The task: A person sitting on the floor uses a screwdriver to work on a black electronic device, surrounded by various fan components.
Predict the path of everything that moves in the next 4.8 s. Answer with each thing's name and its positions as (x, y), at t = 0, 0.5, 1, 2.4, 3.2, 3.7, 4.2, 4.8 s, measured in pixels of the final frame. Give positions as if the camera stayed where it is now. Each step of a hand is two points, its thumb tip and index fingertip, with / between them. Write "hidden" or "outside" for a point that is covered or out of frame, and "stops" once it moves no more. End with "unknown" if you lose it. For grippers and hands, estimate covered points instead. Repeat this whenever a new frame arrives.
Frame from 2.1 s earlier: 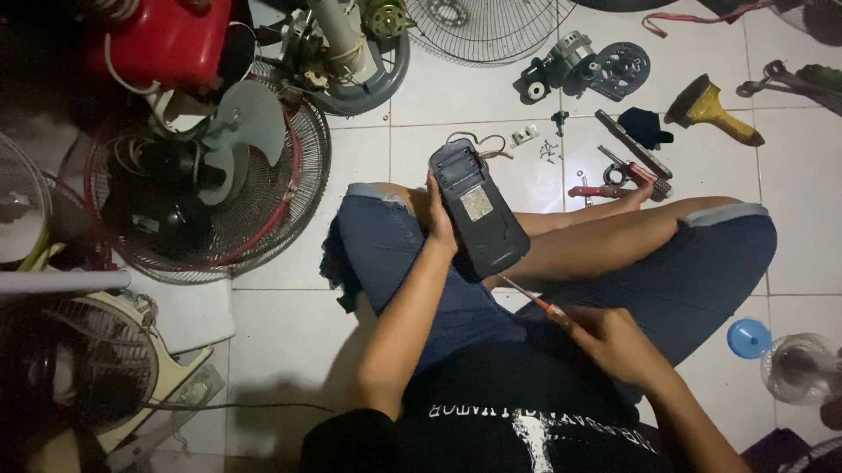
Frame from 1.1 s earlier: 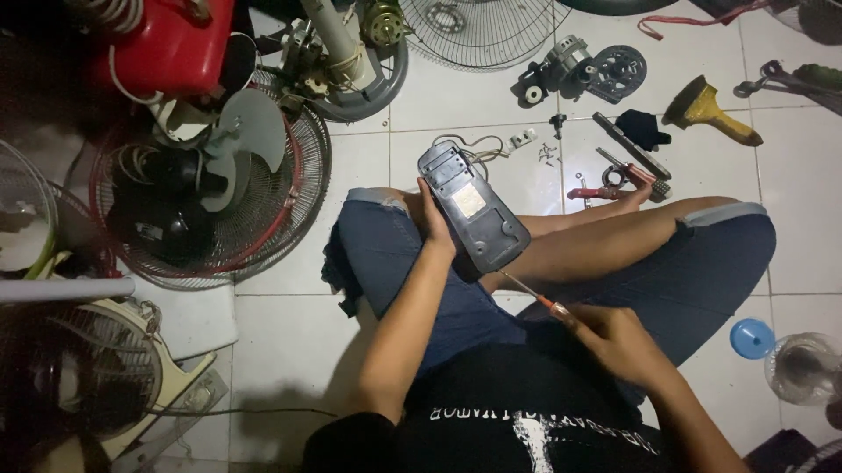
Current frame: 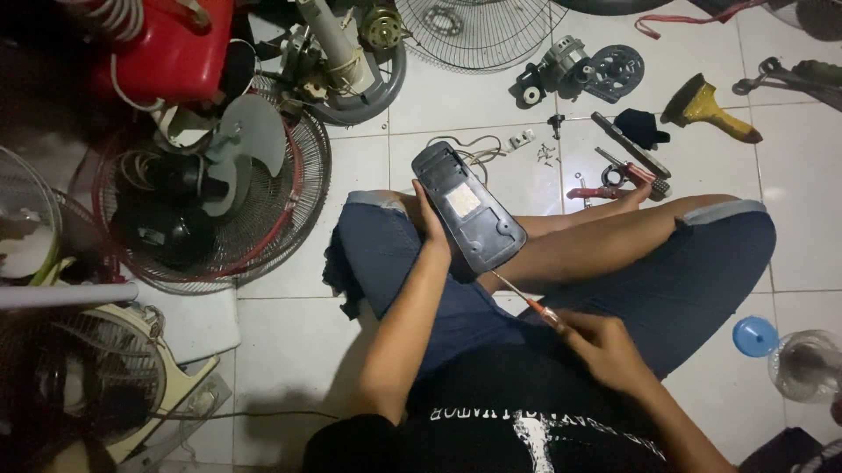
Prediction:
orange-handled screwdriver: (534, 305) (527, 302) (517, 298) (560, 264) hidden hidden (619, 166) (454, 109)
black fan housing with wires: (467, 214) (464, 214) (461, 215) (482, 225) (484, 221) (482, 220) (486, 227) (492, 236)
black plastic cover plate: (468, 206) (465, 206) (461, 208) (489, 217) (570, 273) (790, 242) (557, 162) (422, 166)
left hand: (412, 185)/(434, 188) (410, 187)/(418, 189) (408, 182)/(451, 171) (444, 170)/(433, 187) (441, 182)/(459, 186) (438, 185)/(460, 183) (447, 186)/(472, 195) (464, 189)/(484, 199)
right hand: (564, 331)/(554, 318) (546, 326)/(537, 307) (538, 317)/(521, 305) (532, 306)/(557, 303) (601, 255)/(607, 232) (801, 301)/(777, 208) (584, 192)/(594, 188) (432, 146)/(443, 146)

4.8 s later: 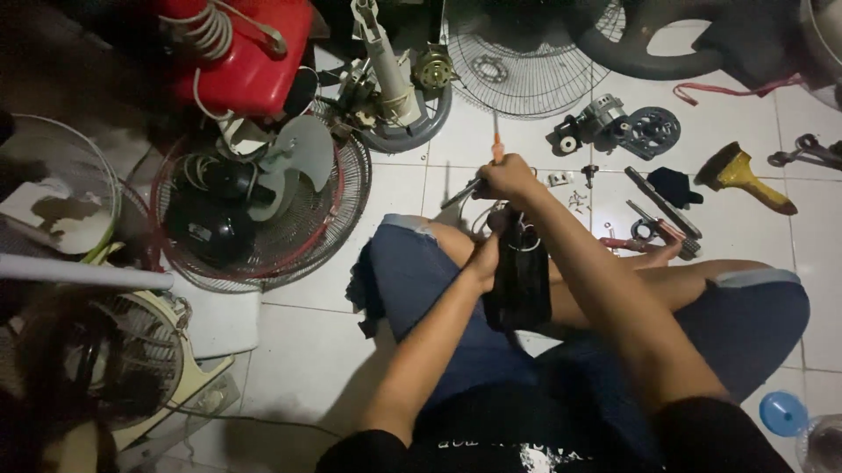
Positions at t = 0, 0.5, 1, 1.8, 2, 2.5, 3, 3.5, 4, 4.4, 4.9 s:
orange-handled screwdriver: (497, 147) (476, 147) (584, 172) (584, 267) (591, 265) (577, 294) (573, 310) (576, 312) (574, 309) stops
black fan housing with wires: (518, 271) (523, 265) (521, 254) (521, 250) (518, 243) (512, 238) (519, 240) (520, 240) (520, 240) (526, 243) (528, 244)
black plastic cover plate: (460, 196) (450, 152) stops
left hand: (497, 222)/(514, 234) (492, 208)/(493, 224) (495, 208)/(522, 223) (479, 205)/(506, 219) (477, 209)/(474, 229) (504, 234)/(511, 239) (515, 233)/(516, 240) (515, 232)/(516, 241) (519, 232)/(518, 240) (536, 249)/(531, 249) (538, 247)/(531, 257)
right hand: (473, 178)/(482, 180) (459, 170)/(467, 172) (579, 191)/(576, 200) (549, 302)/(560, 296) (551, 292)/(565, 291) (595, 337)/(598, 311) (588, 336)/(591, 316) (593, 333)/(593, 316) (589, 330)/(594, 315) (578, 315)/(580, 314) (590, 320)/(582, 305)

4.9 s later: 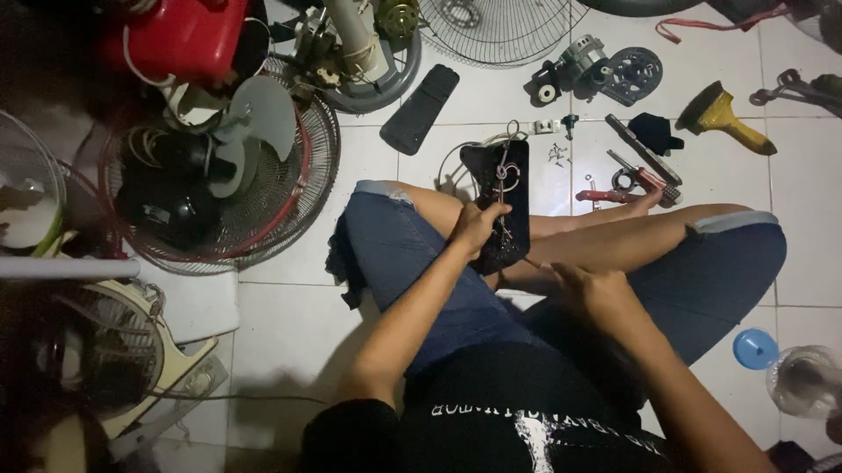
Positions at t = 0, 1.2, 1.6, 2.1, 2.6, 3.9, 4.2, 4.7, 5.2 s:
orange-handled screwdriver: (546, 268) (546, 264) (547, 263) (548, 270) (550, 272) (540, 272) (546, 269) (549, 271) (549, 251)
right hand: (564, 282)/(556, 267) (576, 276)/(590, 273) (583, 301)/(576, 271) (582, 288)/(573, 279) (577, 276)/(580, 272) (571, 285)/(577, 252) (572, 297)/(568, 259) (572, 297)/(570, 275) (557, 270)/(562, 255)

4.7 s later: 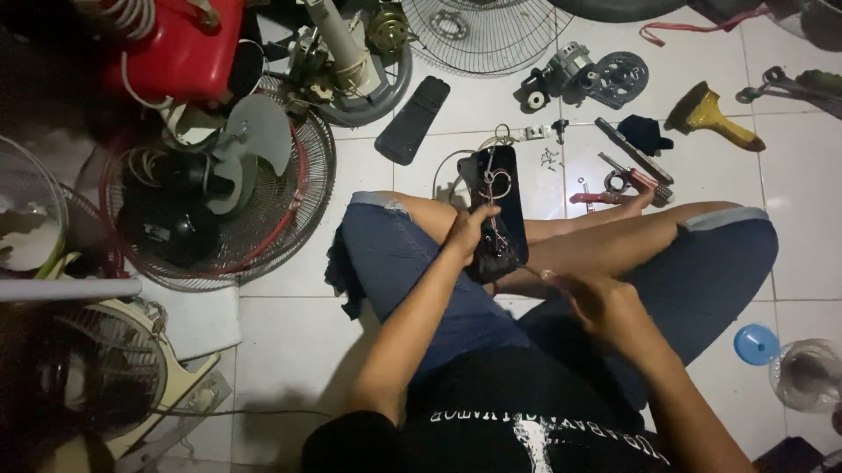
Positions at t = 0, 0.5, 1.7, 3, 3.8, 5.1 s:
orange-handled screwdriver: (542, 273) (541, 254) stops
right hand: (566, 299)/(563, 277) (550, 272)/(554, 257) (555, 262)/(542, 255) (565, 255)/(567, 234) (571, 255)/(575, 231) (561, 251)/(573, 227)

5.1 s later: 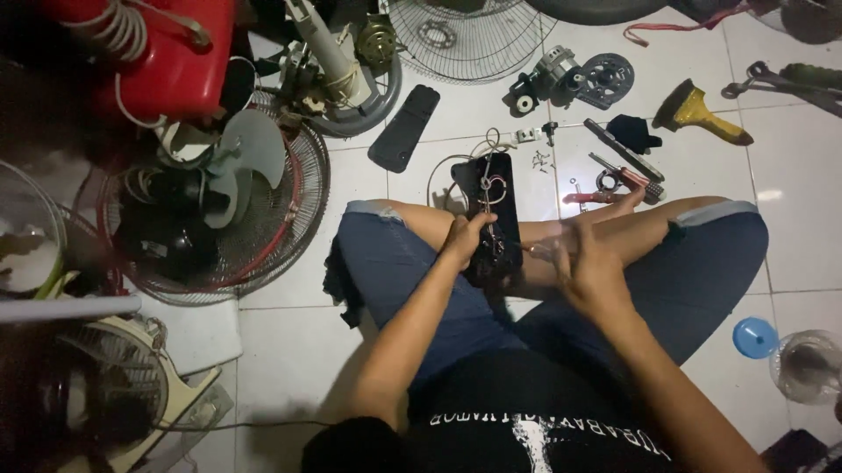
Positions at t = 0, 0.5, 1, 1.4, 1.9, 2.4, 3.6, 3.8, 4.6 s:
orange-handled screwdriver: (534, 248) (535, 250) (535, 248) (536, 249) (536, 249) (551, 244) (564, 194) stops
right hand: (553, 251)/(565, 227) (556, 258)/(560, 218) (554, 259)/(556, 223) (557, 276)/(557, 232) (548, 268)/(554, 233) (577, 270)/(582, 244) (585, 204)/(576, 193) (576, 206)/(575, 207) (574, 203)/(579, 201)

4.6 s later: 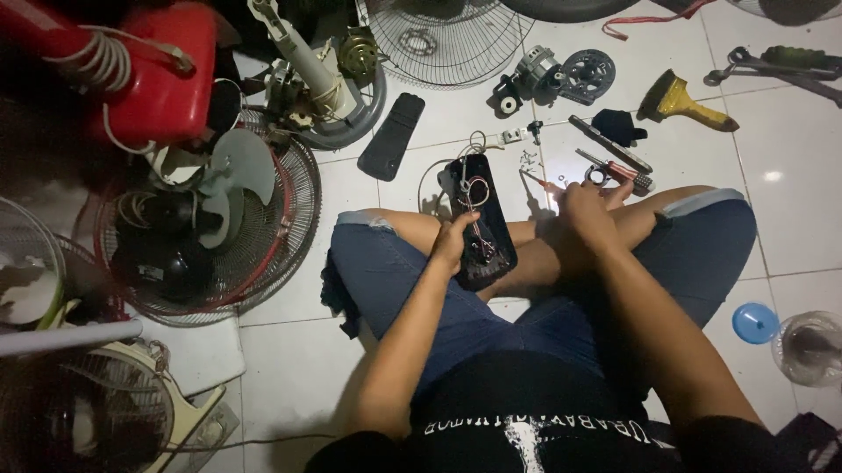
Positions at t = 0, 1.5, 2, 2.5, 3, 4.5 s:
orange-handled screwdriver: (551, 188) (561, 214) (532, 273) (533, 275) (527, 282) (537, 281)
right hand: (562, 200)/(568, 198) (587, 228)/(595, 216) (547, 286)/(556, 273) (548, 289)/(555, 276) (563, 322)/(543, 292) (561, 305)/(558, 289)

